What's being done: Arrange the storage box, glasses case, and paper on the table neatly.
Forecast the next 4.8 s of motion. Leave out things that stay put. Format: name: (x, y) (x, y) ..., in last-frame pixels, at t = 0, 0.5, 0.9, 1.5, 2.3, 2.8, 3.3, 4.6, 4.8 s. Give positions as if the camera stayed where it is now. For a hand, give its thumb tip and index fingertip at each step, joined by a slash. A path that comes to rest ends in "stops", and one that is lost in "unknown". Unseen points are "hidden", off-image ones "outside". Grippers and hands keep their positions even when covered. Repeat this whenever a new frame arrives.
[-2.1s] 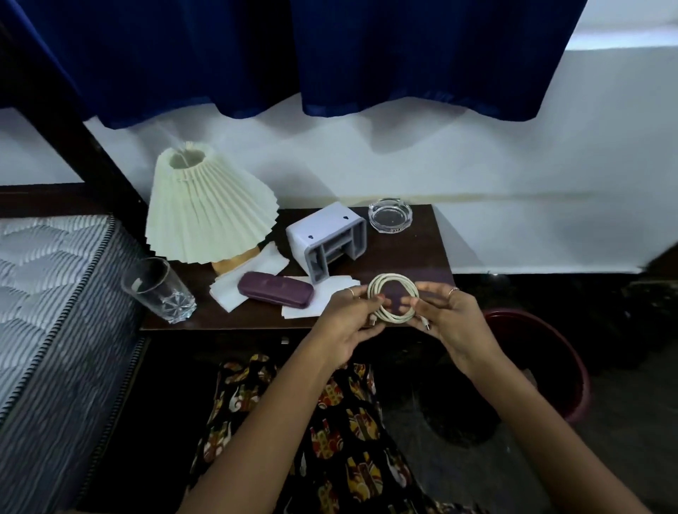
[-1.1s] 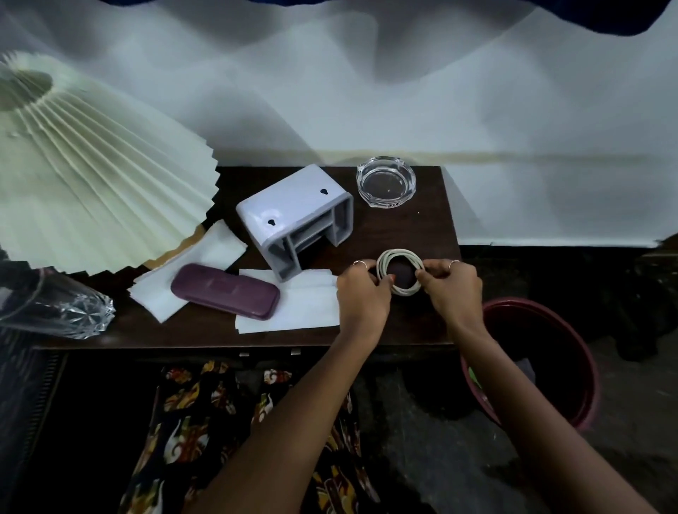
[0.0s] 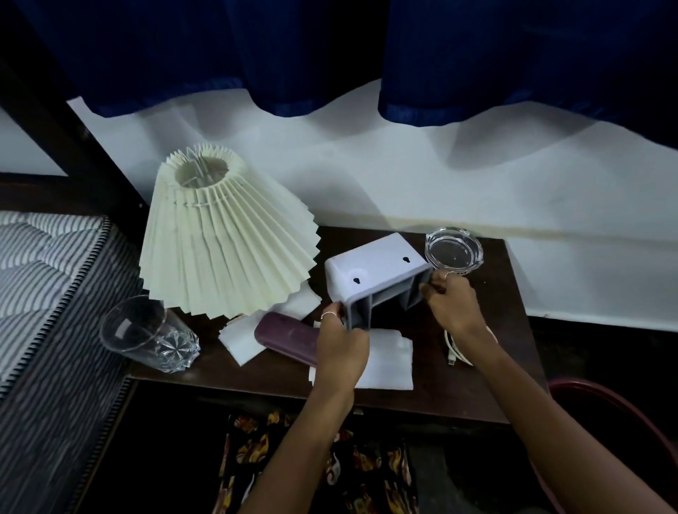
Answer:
gray plastic storage box: (377, 280) (383, 253) (379, 234) stops
purple glasses case: (291, 338) (291, 338) (291, 338) (291, 338) (298, 341) (389, 297) (391, 286) stops
left hand: (354, 334)/(353, 295) (361, 262)/(347, 233) (353, 256)/(354, 217) (336, 310)/(341, 271) (265, 394)/(269, 361) (280, 386)/(285, 356) (284, 380)/(289, 353) (324, 369)/(311, 344) (328, 366)/(308, 347)
right hand: (423, 285)/(419, 277) (426, 246)/(419, 248) (419, 229)/(411, 230) (422, 247)/(417, 244) (319, 364)/(319, 314) (414, 289)/(410, 293) (404, 291)/(412, 268) (402, 364)/(421, 356) (402, 368)/(417, 352)

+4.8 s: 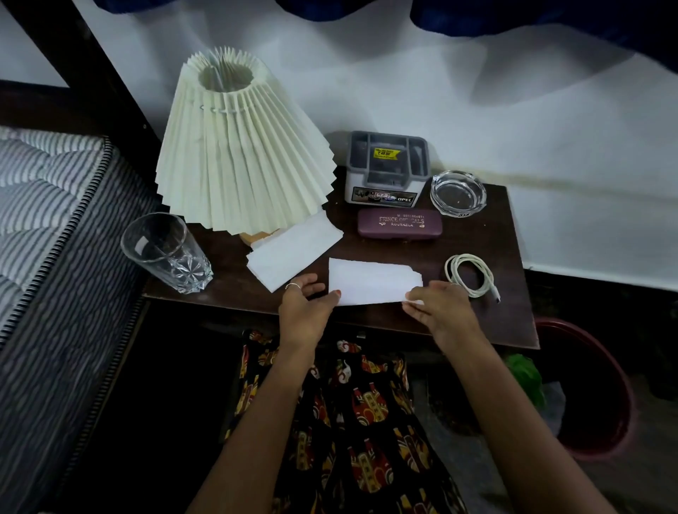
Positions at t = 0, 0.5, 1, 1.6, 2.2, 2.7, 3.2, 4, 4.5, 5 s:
white paper napkin: (374, 282) (377, 287) (403, 300) (409, 309) (435, 328) (424, 285) (473, 138) (424, 138) stops
left hand: (338, 291)/(318, 275) (334, 282)/(315, 280) (379, 313)/(374, 315) (366, 310)/(366, 284) (357, 275)/(386, 313) (391, 309)/(391, 281) (334, 290)/(328, 270) (300, 282)/(297, 272) (280, 288)/(267, 277) (283, 276)/(257, 260)
right hand: (405, 296)/(418, 284) (404, 292)/(410, 283) (432, 310)/(433, 291) (463, 317)/(452, 295) (505, 306)/(481, 317) (438, 283)/(447, 269) (489, 128)/(489, 132) (440, 134)/(459, 114) (325, 237)/(326, 212) (315, 234)/(318, 222)

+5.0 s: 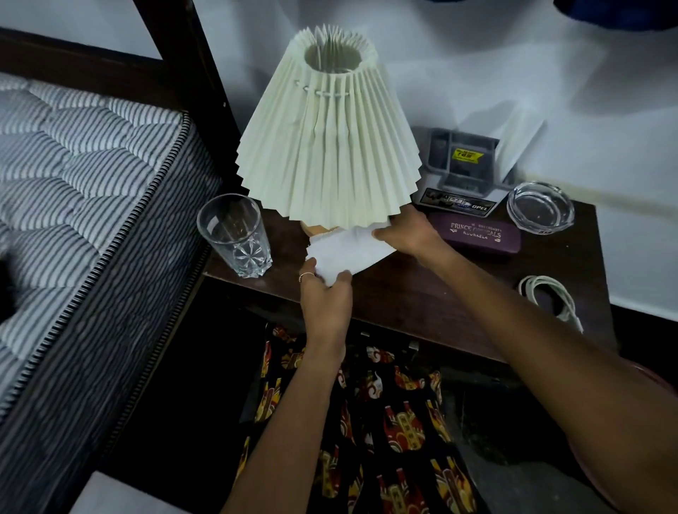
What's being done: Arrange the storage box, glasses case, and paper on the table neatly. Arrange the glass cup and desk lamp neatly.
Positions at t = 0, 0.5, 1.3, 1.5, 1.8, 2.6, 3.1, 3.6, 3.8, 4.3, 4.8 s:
white paper napkin: (350, 250) (364, 265) (428, 279) (436, 298) (433, 292) (486, 119) (458, 130) (447, 133) stops
left hand: (346, 273)/(320, 253) (341, 282)/(312, 267) (387, 293)/(382, 275) (381, 307)/(397, 299) (374, 279)/(387, 298) (359, 275)/(353, 263) (360, 270)/(355, 258) (368, 274)/(363, 261) (371, 276)/(365, 263) (300, 298)/(298, 288) (209, 308)/(208, 298)
right hand: (379, 233)/(382, 221) (388, 260)/(389, 236) (466, 282)/(456, 267) (477, 289)/(470, 285) (506, 256)/(477, 259) (501, 106)/(505, 107) (462, 101)/(484, 87) (517, 111)/(514, 95) (622, 140)/(603, 127) (385, 290)/(375, 284) (215, 274)/(246, 223)

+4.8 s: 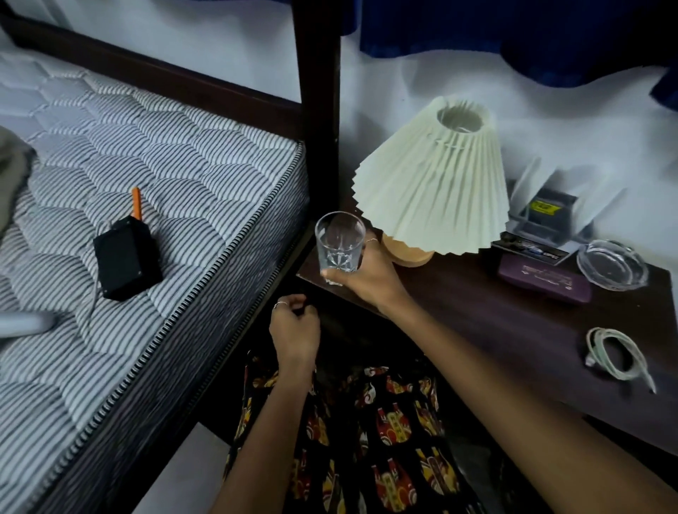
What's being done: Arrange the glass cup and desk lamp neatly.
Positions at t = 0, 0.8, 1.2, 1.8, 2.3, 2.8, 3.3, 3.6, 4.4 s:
clear drinking glass: (340, 247) (510, 315) outside (647, 240) (641, 244) stops
desk lamp with pleated cream shade: (436, 183) (436, 183) (436, 183) (436, 183) (436, 183) (436, 183) (423, 173) (418, 154) (419, 145)
left hand: (306, 303)/(304, 295) (388, 319)/(378, 282) (432, 330)/(419, 295) (440, 322)/(421, 291) (441, 324)/(422, 292) (419, 277)/(385, 256) (398, 254)/(379, 260) (395, 237)/(378, 237) (443, 256)/(399, 238)
right hand: (320, 275)/(346, 238) (481, 340)/(513, 298) (676, 262)/outside (624, 231)/(667, 235) (614, 239)/(658, 242) (472, 291)/(474, 265) (423, 255)/(428, 262) (417, 238)/(422, 245) (542, 252)/(569, 232)

